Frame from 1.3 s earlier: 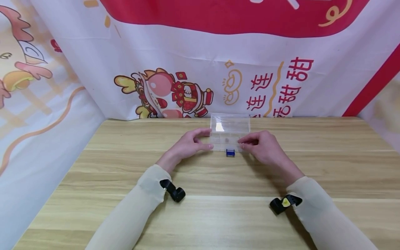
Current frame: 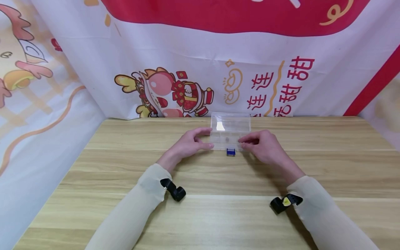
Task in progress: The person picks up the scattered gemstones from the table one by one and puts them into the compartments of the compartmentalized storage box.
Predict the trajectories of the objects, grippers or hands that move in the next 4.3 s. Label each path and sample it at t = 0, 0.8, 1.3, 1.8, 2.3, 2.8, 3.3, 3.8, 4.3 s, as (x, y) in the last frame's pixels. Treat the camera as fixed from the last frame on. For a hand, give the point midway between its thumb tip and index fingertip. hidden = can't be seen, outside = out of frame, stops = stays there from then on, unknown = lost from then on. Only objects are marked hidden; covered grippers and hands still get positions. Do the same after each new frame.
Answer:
small pale translucent gemstone: hidden hidden hidden hidden (293, 170) (293, 170) (293, 170) (289, 165) (284, 147)
right hand: (238, 144) (237, 144) (242, 143) (257, 143) (276, 155) (286, 167) (287, 169) (285, 165) (281, 147)

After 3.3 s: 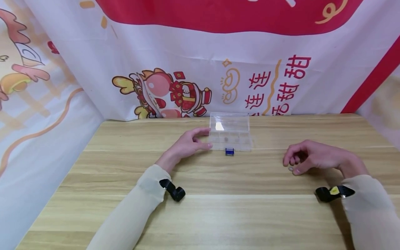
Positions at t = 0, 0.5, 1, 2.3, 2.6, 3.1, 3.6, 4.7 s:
small pale translucent gemstone: (291, 168) (287, 163) (282, 145) (251, 136) (245, 135) (230, 140) (226, 143) (226, 143)
right hand: (285, 167) (284, 163) (279, 146) (247, 135) (241, 135) (227, 140) (224, 143) (224, 143)

